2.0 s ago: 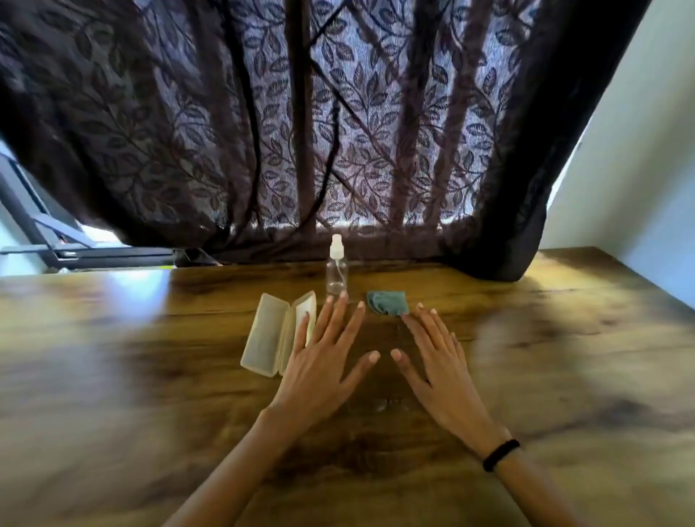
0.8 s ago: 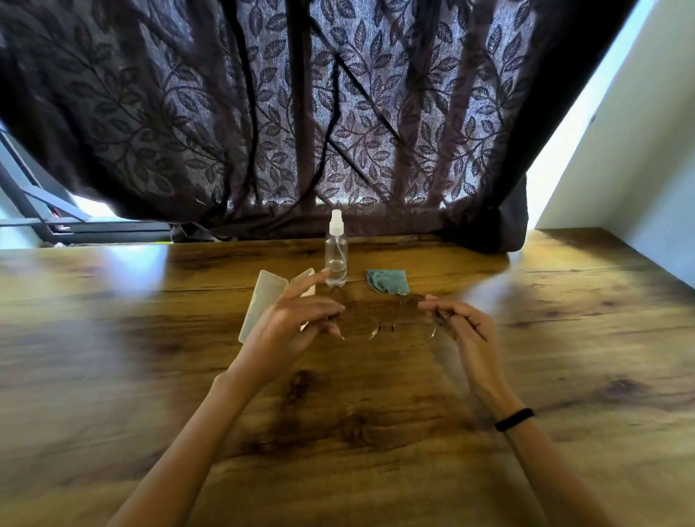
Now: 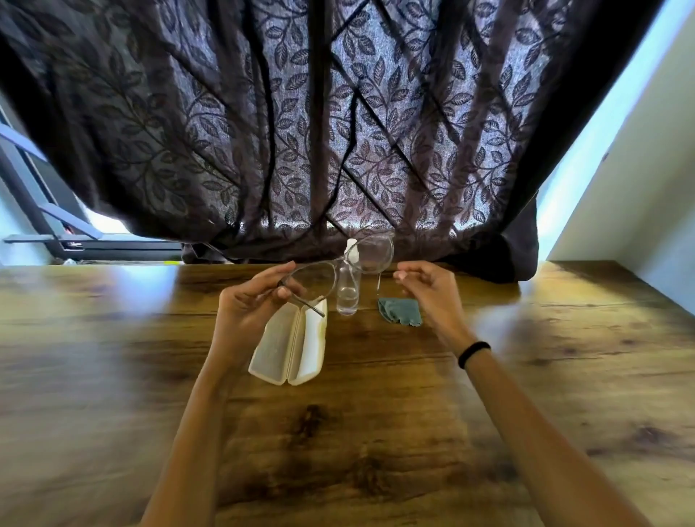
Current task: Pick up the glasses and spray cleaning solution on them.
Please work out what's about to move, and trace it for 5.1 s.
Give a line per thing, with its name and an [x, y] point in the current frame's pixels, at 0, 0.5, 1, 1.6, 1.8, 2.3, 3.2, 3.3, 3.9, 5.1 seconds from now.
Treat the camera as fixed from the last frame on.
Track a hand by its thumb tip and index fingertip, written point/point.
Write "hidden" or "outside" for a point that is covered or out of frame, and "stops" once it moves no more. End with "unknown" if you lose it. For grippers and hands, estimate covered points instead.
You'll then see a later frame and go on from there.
clear-framed eyeglasses: [341, 266] [320, 262] [351, 272] [375, 285] [370, 283] [373, 280] [371, 275] [371, 276] [374, 271] [349, 270]
clear spray bottle with white nozzle: [349, 283] [344, 281] [426, 288] [394, 343] [388, 344] [389, 344] [447, 342] [448, 345] [455, 350] [455, 350]
left hand: [289, 290]/[292, 257] [266, 287]/[268, 257] [304, 290]/[315, 274] [326, 286]/[340, 277] [325, 284]/[340, 271] [325, 284]/[337, 271] [315, 283]/[331, 266] [314, 283]/[330, 267] [317, 280]/[327, 262] [317, 269]/[315, 245]
right hand: [400, 276]/[396, 267] [350, 275]/[344, 261] [441, 267]/[445, 240] [361, 329]/[376, 275] [357, 323]/[364, 279] [360, 319]/[373, 271] [429, 319]/[464, 270] [430, 328]/[457, 287] [442, 273]/[435, 259] [398, 228]/[397, 227]

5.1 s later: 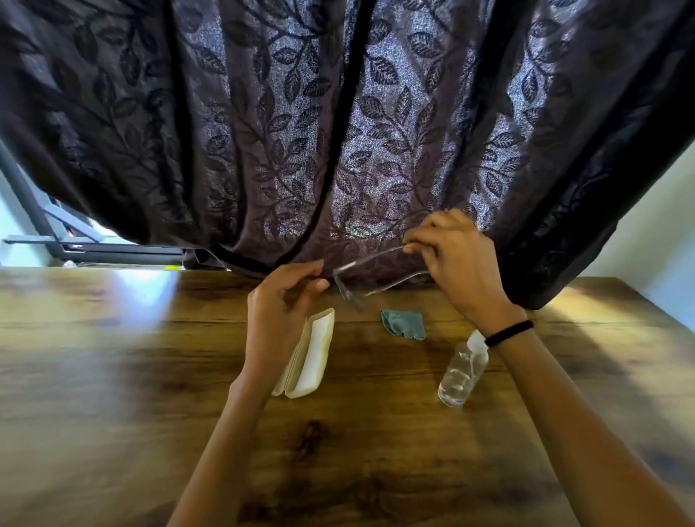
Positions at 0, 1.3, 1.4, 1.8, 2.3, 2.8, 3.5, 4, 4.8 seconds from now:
clear-framed eyeglasses: [356, 283] [344, 289] [345, 290] [348, 288] [349, 281] [353, 288] [350, 287] [351, 290] [342, 279]
clear spray bottle with white nozzle: [463, 371] [463, 371] [463, 371] [451, 358] [375, 352] [400, 340] [469, 344] [480, 353] [471, 345]
left hand: [324, 281]/[322, 256] [314, 305]/[313, 295] [312, 305]/[313, 295] [316, 304]/[315, 293] [319, 304]/[316, 292] [316, 303]/[316, 291] [314, 301]/[313, 289] [315, 303]/[314, 289] [310, 295]/[311, 281]
right hand: [407, 241]/[406, 240] [446, 342]/[489, 304] [436, 356]/[494, 316] [429, 347]/[463, 301] [341, 333]/[345, 280] [367, 312]/[379, 263] [450, 321]/[484, 292] [459, 329]/[499, 303] [386, 315]/[394, 315]

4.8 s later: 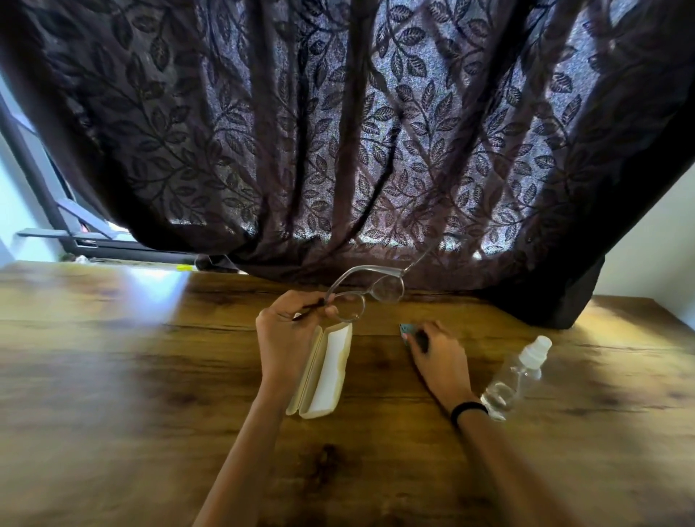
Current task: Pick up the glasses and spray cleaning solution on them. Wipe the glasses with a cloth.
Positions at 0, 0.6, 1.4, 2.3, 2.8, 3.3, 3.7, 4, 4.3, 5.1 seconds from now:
clear-framed eyeglasses: [367, 293] [368, 291] [361, 284] [373, 280] [369, 283] [369, 278] [361, 283] [368, 282] [361, 285] [365, 291]
teal cleaning cloth: [415, 336] [407, 346] [373, 318] [363, 330] [358, 336] [350, 322] [358, 334] [355, 312] [370, 333] [391, 290]
left hand: [331, 308]/[334, 295] [331, 304]/[332, 290] [345, 307]/[346, 292] [325, 300]/[327, 281] [325, 300]/[325, 281] [328, 297]/[327, 279] [320, 293]/[319, 279] [327, 295]/[325, 278] stops
right hand: [407, 330]/[415, 330] [423, 313]/[422, 321] [372, 291]/[374, 271] [344, 324]/[335, 293] [367, 328]/[343, 296] [349, 325]/[361, 282] [365, 340]/[351, 299] [356, 327]/[336, 289] [375, 327]/[357, 296] [401, 320]/[374, 277]

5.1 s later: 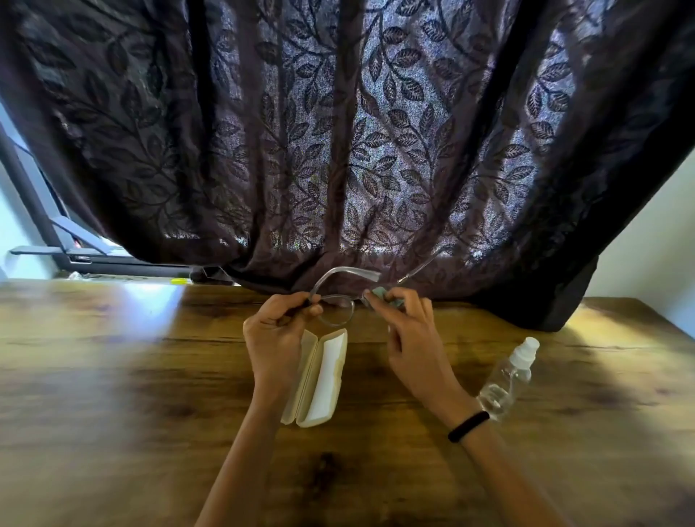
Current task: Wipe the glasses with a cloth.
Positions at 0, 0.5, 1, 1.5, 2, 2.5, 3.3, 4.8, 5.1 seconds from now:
clear-framed eyeglasses: [357, 300] [360, 298] [357, 301] [359, 301] [354, 299] [347, 291] [373, 301] [363, 279] [362, 277]
teal cleaning cloth: [382, 298] [391, 307] [396, 316] [387, 299] [390, 341] [420, 370] [415, 385] [396, 376] [414, 377]
left hand: [317, 308]/[317, 292] [321, 307]/[319, 294] [315, 308]/[314, 293] [316, 310]/[316, 292] [313, 306]/[312, 293] [306, 307]/[303, 290] [328, 308]/[318, 284] [337, 300]/[333, 285] [329, 299]/[328, 283]
right hand: [393, 327]/[366, 286] [407, 326]/[378, 280] [417, 334]/[384, 292] [407, 328]/[371, 287] [403, 332]/[367, 285] [422, 378]/[402, 348] [423, 276]/[421, 273] [390, 373]/[394, 354] [402, 349]/[398, 346]

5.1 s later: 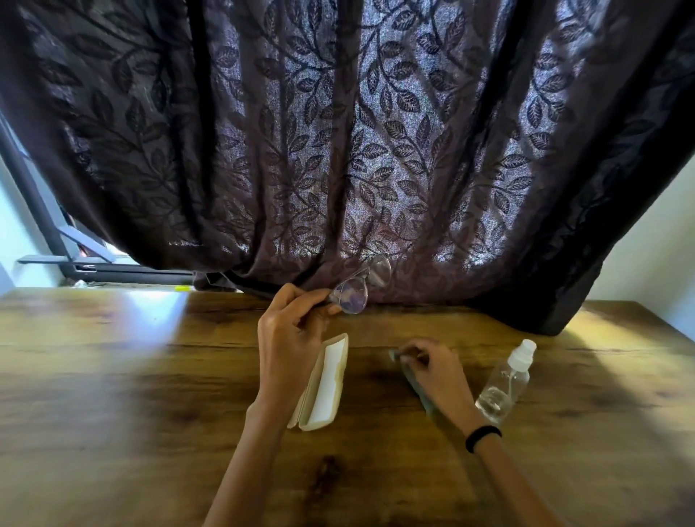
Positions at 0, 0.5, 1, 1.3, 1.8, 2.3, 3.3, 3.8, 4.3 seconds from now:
clear-framed eyeglasses: [363, 281] [370, 280] [368, 278] [365, 288] [371, 282] [358, 296] [377, 293] [372, 296] [366, 299]
teal cleaning cloth: [415, 380] [369, 325] [380, 320] [365, 341] [358, 331] [382, 327] [402, 303] [407, 316] [396, 330]
left hand: [331, 304]/[329, 288] [335, 309]/[339, 290] [331, 304]/[339, 285] [331, 303]/[338, 285] [333, 305]/[338, 283] [346, 310]/[344, 296] [337, 325]/[338, 310] [330, 321]/[342, 308] [324, 320]/[334, 309]
right hand: [403, 353]/[399, 350] [368, 300]/[363, 277] [384, 293]/[377, 272] [364, 314]/[354, 290] [361, 302]/[353, 281] [379, 291]/[369, 274] [402, 269]/[388, 257] [410, 286]/[395, 271] [392, 300]/[372, 280]

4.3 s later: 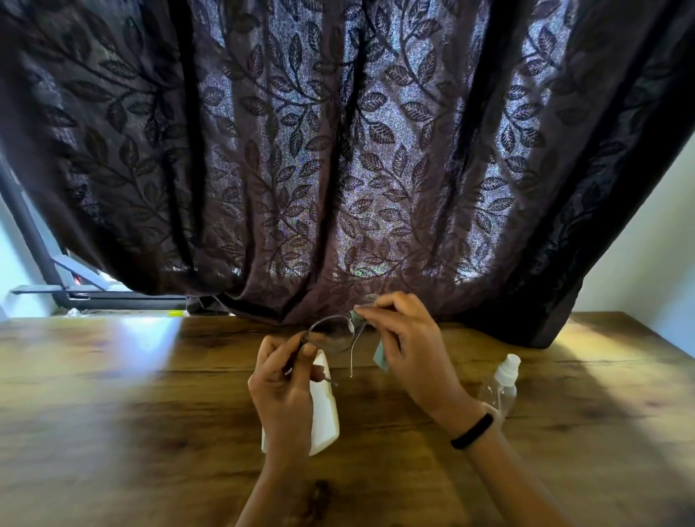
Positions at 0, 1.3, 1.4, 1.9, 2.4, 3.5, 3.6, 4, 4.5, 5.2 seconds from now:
clear-framed eyeglasses: [351, 321] [346, 311] [349, 311] [360, 311] [354, 311] [351, 311] [356, 313] [345, 307] [358, 306] [348, 305]
teal cleaning cloth: [381, 350] [342, 383] [348, 386] [354, 360] [346, 369] [342, 378] [347, 384] [383, 383] [396, 306] [382, 348]
left hand: [311, 343]/[320, 331] [310, 344]/[312, 333] [312, 346]/[314, 332] [321, 346]/[322, 333] [322, 343]/[318, 329] [321, 349]/[318, 331] [325, 351]/[319, 332] [316, 342]/[309, 324] [316, 332]/[323, 319] [299, 331]/[312, 327]
right hand: [377, 320]/[358, 302] [349, 350]/[336, 327] [348, 355]/[334, 332] [366, 328]/[350, 323] [350, 346]/[360, 347] [341, 349]/[356, 358] [342, 350]/[364, 359] [381, 354]/[396, 356] [408, 294]/[411, 288] [383, 331]/[395, 324]

